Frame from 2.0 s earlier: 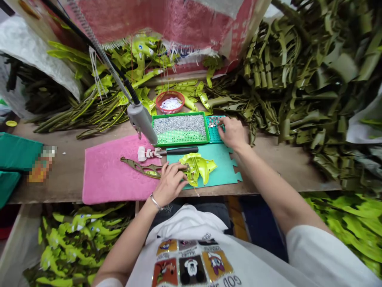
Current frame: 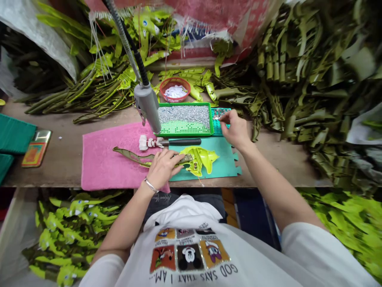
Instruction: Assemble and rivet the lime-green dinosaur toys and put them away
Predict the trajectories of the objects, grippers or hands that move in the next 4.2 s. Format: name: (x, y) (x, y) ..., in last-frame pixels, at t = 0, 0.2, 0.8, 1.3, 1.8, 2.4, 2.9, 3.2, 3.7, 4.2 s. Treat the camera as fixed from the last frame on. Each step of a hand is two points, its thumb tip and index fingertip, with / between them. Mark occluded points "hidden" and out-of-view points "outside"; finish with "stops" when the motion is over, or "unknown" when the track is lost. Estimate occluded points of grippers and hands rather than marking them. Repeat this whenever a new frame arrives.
lime-green inner head shell half: (201, 159) (202, 160) (195, 159) (193, 158) (197, 158) (197, 155) (198, 155) (198, 155) (198, 155) (198, 159)
olive horn strip: (141, 159) (142, 159) (142, 160) (143, 165) (146, 167) stops
left hand: (181, 165)/(184, 156) (182, 166)/(184, 157) (183, 166)/(185, 157) (183, 169)/(185, 160) (192, 175)/(190, 174) (187, 170)/(189, 168) (189, 168)/(196, 158) (190, 171)/(190, 164) (190, 173)/(192, 170) (183, 177)/(193, 171)
right hand: (222, 123)/(219, 119) (218, 118)/(215, 118) (199, 168)/(204, 165) (198, 170)/(199, 164) (207, 168)/(203, 166) (195, 172)/(192, 165) (196, 170)/(193, 167) (197, 171)/(193, 165) (196, 171)/(190, 164) (205, 176)/(200, 176)

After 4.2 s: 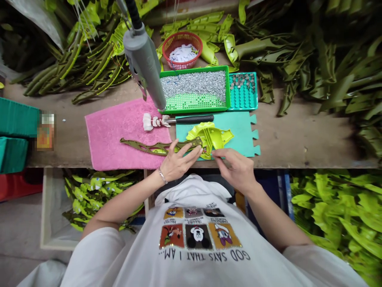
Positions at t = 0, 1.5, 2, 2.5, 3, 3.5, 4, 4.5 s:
left hand: (192, 158)/(203, 152) (200, 170)/(204, 157) (200, 169)/(205, 157) (200, 170)/(204, 158) (199, 171)/(208, 157) (201, 170)/(206, 155) (201, 168)/(206, 155) (206, 173)/(209, 155)
right hand: (217, 157)/(211, 157) (217, 160)/(214, 156) (214, 157)/(215, 157) (213, 156)/(211, 157) (213, 155)/(220, 153) (213, 155)/(222, 154) (212, 156)/(222, 155) (212, 154)/(219, 157)

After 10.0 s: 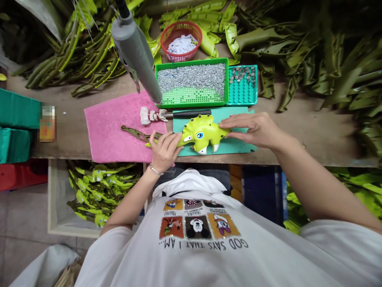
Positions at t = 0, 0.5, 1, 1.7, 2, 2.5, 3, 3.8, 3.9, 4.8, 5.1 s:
olive horn strip: (138, 134) (139, 134) (139, 133) (137, 130) (132, 133) (120, 128) (130, 131) (142, 135) (137, 136) (136, 134) (135, 133)
lime-green dinosaur face shell with blue eye: (202, 134) (202, 133) (202, 134) (209, 127) (206, 119) (202, 118) (205, 118) (194, 136) (191, 138) (189, 135) (192, 137)
long olive openwork limb piece: hidden hidden hidden hidden hidden hidden hidden hidden hidden (348, 114) (320, 131)
left hand: (183, 146)/(182, 135) (185, 144)/(182, 134) (187, 143)/(183, 135) (176, 139)/(182, 129) (179, 137)/(181, 124) (150, 130)/(153, 118) (147, 132)/(151, 124) (204, 155)/(201, 124) (198, 150)/(197, 124) (196, 153)/(191, 122) (196, 158)/(192, 126)
right hand: (225, 135)/(218, 129) (225, 135)/(218, 130) (225, 136)/(219, 131) (223, 123)/(226, 129) (208, 143)/(207, 133) (201, 128)/(197, 116) (156, 128)/(154, 126) (221, 119)/(213, 127) (216, 120)/(211, 124) (317, 121)/(328, 117) (287, 129)/(277, 126)

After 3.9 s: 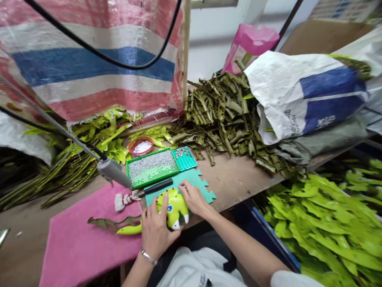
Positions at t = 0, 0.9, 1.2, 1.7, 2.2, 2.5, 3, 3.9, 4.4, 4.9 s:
olive horn strip: (113, 226) (112, 223) (111, 223) (108, 226) (110, 223) (107, 220) (88, 208) (84, 204) (74, 215) (78, 219)
lime-green dinosaur face shell with blue eye: (173, 207) (170, 205) (169, 208) (166, 210) (167, 207) (161, 210) (140, 216) (145, 209) (136, 218) (137, 220)
long olive openwork limb piece: hidden (243, 160) (230, 176) (197, 168) (203, 169) (202, 174) (199, 193) (182, 206) (188, 198) (193, 188)
short olive handle cover: hidden hidden hidden hidden hidden hidden hidden (187, 196) (161, 218) hidden
left hand: (177, 219)/(166, 193) (176, 223)/(162, 194) (176, 229)/(162, 198) (173, 229)/(160, 200) (173, 227)/(161, 200) (169, 229)/(155, 205) (139, 222)/(139, 205) (154, 219)/(148, 209) (153, 223)/(150, 214) (154, 231)/(159, 226)
right hand: (178, 187)/(177, 190) (235, 167)/(239, 164) (216, 180)/(213, 179) (182, 194)/(181, 197) (181, 193)/(180, 194) (173, 205)/(177, 196) (199, 195)/(195, 191) (185, 204)/(188, 188) (164, 223)/(160, 218) unknown

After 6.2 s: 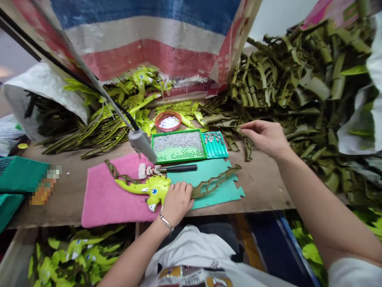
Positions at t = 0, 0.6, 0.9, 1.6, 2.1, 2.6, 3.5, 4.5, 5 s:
olive horn strip: (122, 177) (120, 178) (118, 177) (113, 180) (117, 179) (118, 179) (118, 182) (122, 175) (127, 175)
lime-green dinosaur face shell with blue eye: (157, 190) (158, 190) (156, 188) (147, 190) (151, 188) (152, 188) (156, 191) (155, 187) (156, 186)
long olive openwork limb piece: (213, 183) (211, 184) (210, 179) (212, 178) (213, 179) (214, 179) (214, 179) (206, 176) (206, 179)
small lime-green insert piece: (199, 118) (194, 111) (219, 141) (205, 191) (211, 187) (213, 185) (213, 183) (204, 182) (205, 184)
left hand: (191, 198)/(189, 190) (191, 197)/(190, 192) (187, 193)/(188, 188) (195, 201)/(185, 191) (197, 206)/(189, 185) (200, 208)/(191, 185) (195, 196)/(192, 185) (196, 194)/(190, 186) (193, 194)/(190, 188)
right hand: (237, 130)/(235, 128) (193, 111)/(196, 109) (205, 150)/(200, 149) (201, 200)/(201, 184) (207, 193)/(209, 180) (206, 194)/(208, 180) (208, 187)/(211, 177) unknown

